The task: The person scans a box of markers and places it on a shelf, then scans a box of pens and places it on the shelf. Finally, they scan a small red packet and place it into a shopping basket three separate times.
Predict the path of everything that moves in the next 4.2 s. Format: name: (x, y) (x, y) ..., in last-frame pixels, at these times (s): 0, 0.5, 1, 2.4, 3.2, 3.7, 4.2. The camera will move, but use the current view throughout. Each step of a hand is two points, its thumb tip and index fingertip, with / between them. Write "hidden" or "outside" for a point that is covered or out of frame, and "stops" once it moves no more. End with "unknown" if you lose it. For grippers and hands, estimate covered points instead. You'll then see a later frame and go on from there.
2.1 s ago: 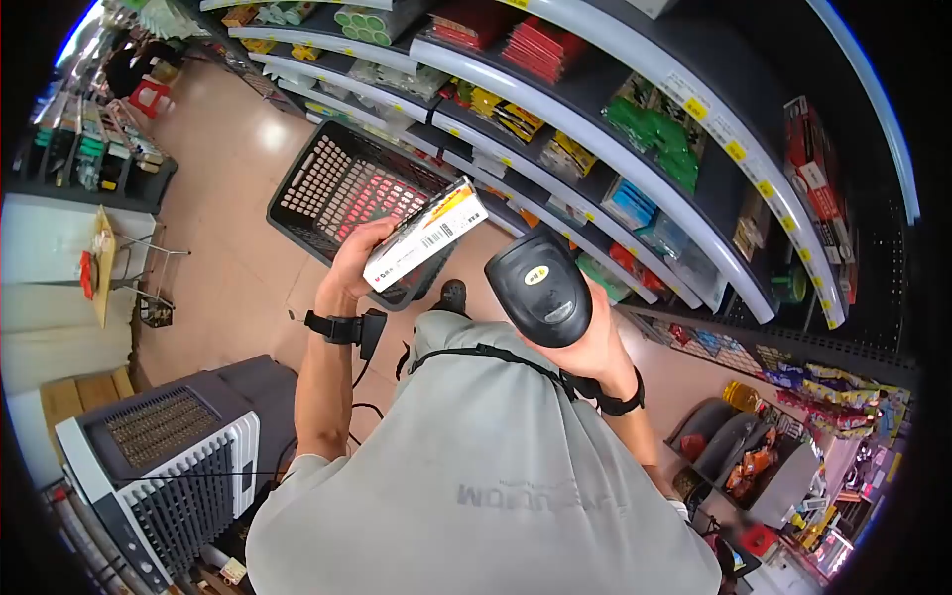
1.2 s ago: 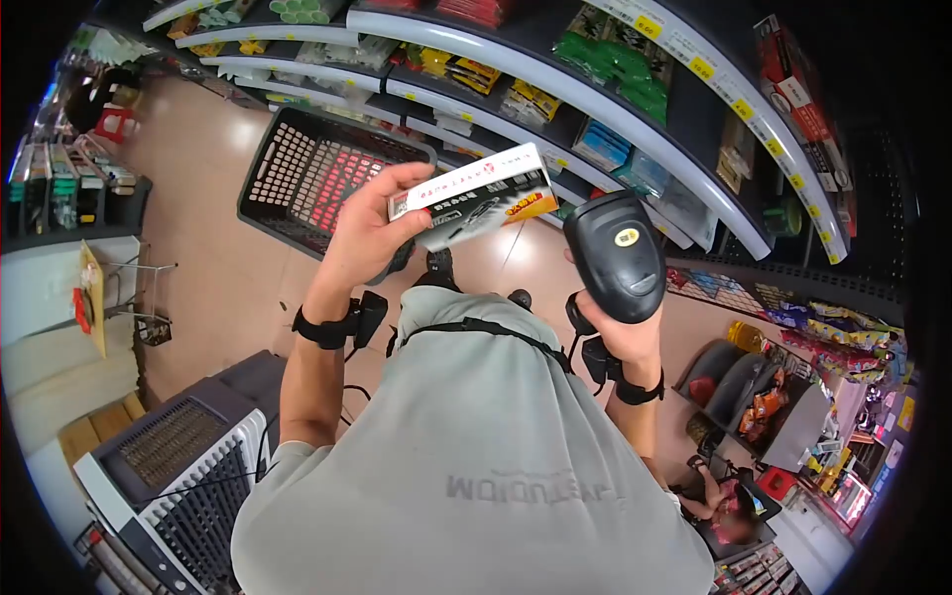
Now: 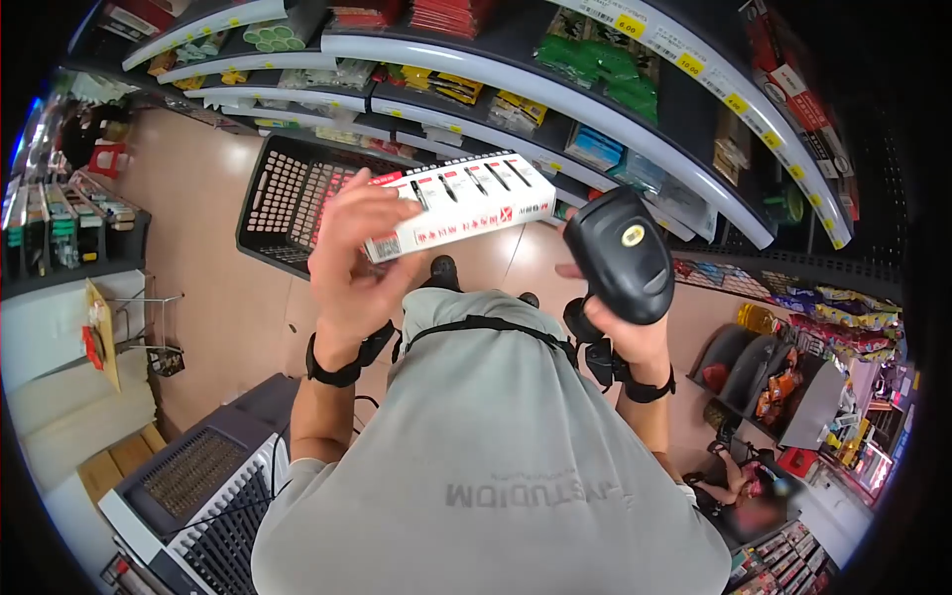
black and white box of pens: (458, 205) (489, 236) (452, 180) (467, 235) (496, 219) (497, 238) (521, 206)
black handheld barcode scanner: (620, 254) (635, 227) (671, 254) (610, 308) (659, 296) (662, 312) (674, 333)
left hand: (423, 240)/(403, 218) (450, 316)/(459, 324) (416, 221)/(427, 186) (508, 246)/(482, 207) (425, 223)/(489, 211) (443, 227)/(509, 225) (501, 209)/(580, 225)
right hand: (578, 305)/(602, 225) (624, 279)/(604, 208) (663, 308)/(631, 193) (580, 380)/(581, 271) (633, 372)/(611, 253) (620, 384)/(611, 272) (633, 396)/(636, 312)

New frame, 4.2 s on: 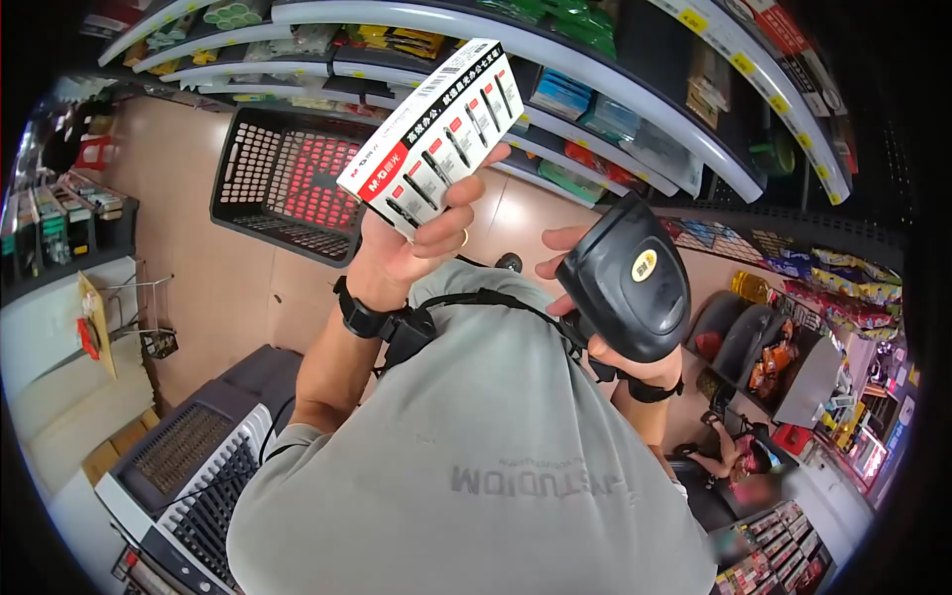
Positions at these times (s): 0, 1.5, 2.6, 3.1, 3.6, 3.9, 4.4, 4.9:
black and white box of pens: (433, 137) (514, 181) (658, 233) (795, 241) (874, 214) (881, 172) (855, 122) (860, 128)
black handheld barcode scanner: (626, 277) (649, 275) (702, 358) (769, 380) (844, 324) (869, 281) (861, 223) (857, 218)
left hand: (409, 142)/(506, 155) (456, 168)/(512, 161) (612, 251)/(642, 204) (762, 266)/(788, 189) (858, 260)/(881, 185) (870, 220)/(882, 151) (858, 164)/(845, 95) (860, 164)/(852, 109)
right hand: (576, 351)/(581, 252) (596, 336)/(624, 259) (659, 387)/(678, 355) (734, 403)/(799, 331) (824, 351)/(863, 285) (851, 296)/(891, 257) (849, 247)/(868, 203) (840, 237)/(868, 206)

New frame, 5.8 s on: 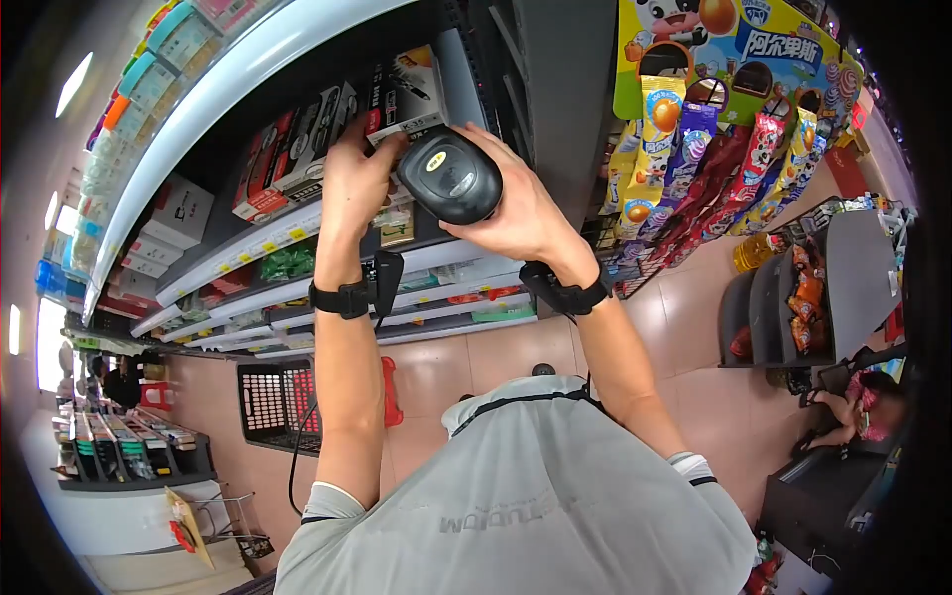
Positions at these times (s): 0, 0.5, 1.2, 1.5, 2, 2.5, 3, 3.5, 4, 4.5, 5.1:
black handheld barcode scanner: (448, 176) (447, 176) (449, 177) (453, 179) (454, 185) (497, 278) (416, 386) (329, 482) (294, 443) (289, 390) (267, 445)
left hand: (403, 135)/(385, 123) (398, 140)/(379, 118) (402, 151)/(395, 139) (397, 167)/(396, 142) (381, 151)/(381, 137) (388, 294)/(373, 262) (415, 464)/(404, 446) (387, 511)/(374, 497) (283, 497)/(271, 485) (208, 504)/(206, 493) (203, 538)/(213, 543)
right hand: (454, 219)/(457, 135) (453, 221)/(455, 134) (452, 222)/(456, 133) (453, 229)/(456, 137) (457, 237)/(447, 147) (499, 312)/(475, 226) (423, 422)/(407, 368) (347, 506)/(320, 473) (309, 467)/(289, 438) (303, 414)/(299, 402) (290, 474)/(285, 458)

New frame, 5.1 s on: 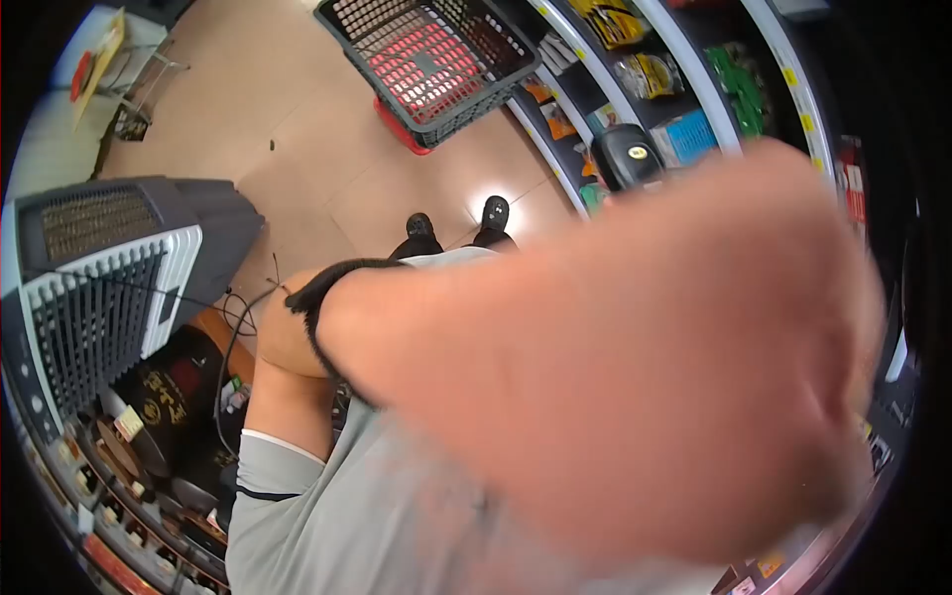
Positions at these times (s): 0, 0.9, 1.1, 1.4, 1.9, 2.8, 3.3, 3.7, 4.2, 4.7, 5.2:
black handheld barcode scanner: (628, 159) (550, 165) (625, 149) (666, 144) (693, 181) (661, 126) (700, 163) (713, 191) (725, 201) (717, 188) (708, 178)
left hand: (738, 375)/(674, 373) (511, 187)/(520, 159) (478, 166)/(479, 136) (404, 217)/(399, 208) (428, 207)/(430, 214) (380, 166)/(381, 170) (495, 55)/(491, 44) outside outside outside outside
right hand: (619, 232)/(618, 197) (523, 235)/(502, 152) (602, 188)/(597, 128) (647, 177)/(648, 132) (676, 212)/(681, 172) (640, 154)/(651, 116) (681, 187)/(687, 159) (691, 211)/(700, 192) (697, 209)/(706, 200) (687, 194)/(701, 185) (679, 183)/(693, 176)

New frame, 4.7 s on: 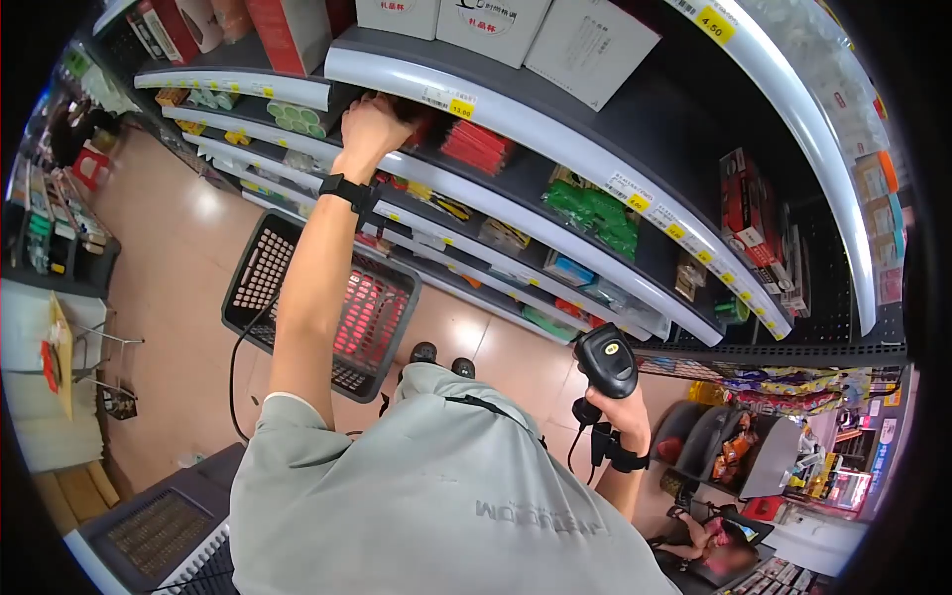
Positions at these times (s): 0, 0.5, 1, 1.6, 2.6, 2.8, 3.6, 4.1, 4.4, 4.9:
black handheld barcode scanner: (607, 361) (596, 357) (586, 344) (541, 355) (370, 374) (384, 376) (456, 400) (505, 384) (543, 376) (596, 368)
small red packet: (415, 126) (411, 123) (373, 132) (433, 348) (325, 305) (355, 301) (387, 304) stops
left hand: (416, 114)/(392, 97) (406, 118)/(377, 91) (360, 158)/(342, 151) (399, 388)/(441, 341) (308, 320)/(323, 314) (349, 301)/(353, 306) (389, 323)/(374, 314) (363, 245)/(348, 230) (396, 149)/(375, 122) (420, 131)/(388, 96)
right hand: (580, 394)/(592, 367) (570, 389)/(582, 362) (567, 382)/(576, 353) (533, 396)/(521, 355) (361, 406)/(367, 388) (371, 405)/(385, 394) (441, 422)/(445, 426) (500, 419)/(494, 408) (542, 411)/(533, 399) (583, 399)/(579, 388)

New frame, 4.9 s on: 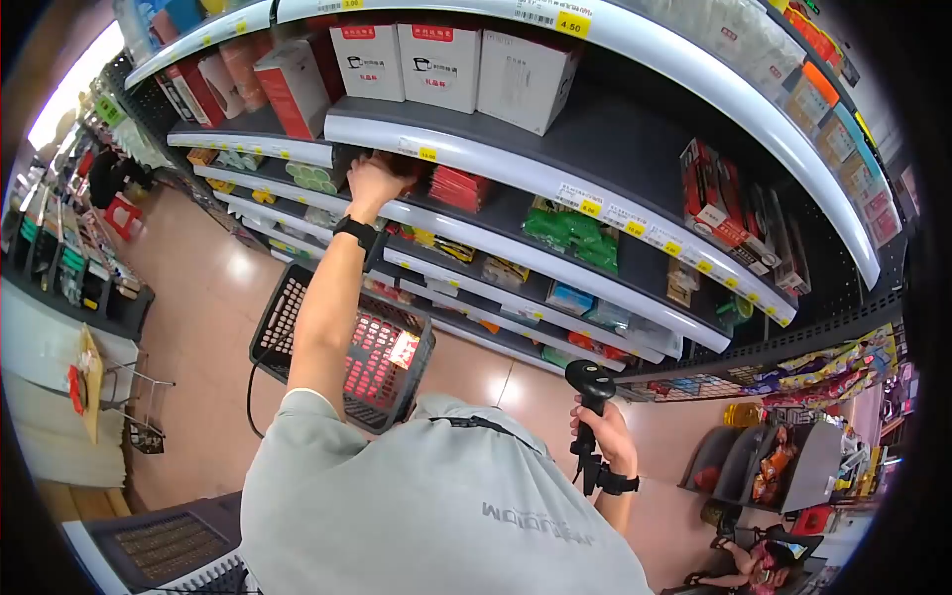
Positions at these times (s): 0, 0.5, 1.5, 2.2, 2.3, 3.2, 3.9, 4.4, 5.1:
black handheld barcode scanner: (591, 381) (538, 370) (391, 352) (467, 409) (473, 419) (483, 422) (483, 394) (528, 370) (597, 395)
small red packet: (402, 168) (367, 193) (334, 317) (360, 346) (384, 344) (405, 342) stops
left hand: (411, 180)/(383, 153) (349, 211)/(344, 208) (303, 343)/(352, 316) (377, 351)/(377, 350) (389, 356)/(380, 347) (409, 361)/(393, 338) (364, 328)/(344, 311) (377, 214)/(364, 192) (418, 171)/(391, 155)
right hand: (579, 411)/(577, 402) (533, 403)/(532, 395) (379, 385)/(384, 382) (452, 429)/(455, 431) (457, 438)/(460, 439) (467, 436)/(474, 440) (472, 418)/(475, 417) (516, 398)/(520, 397) (580, 412)/(579, 410)

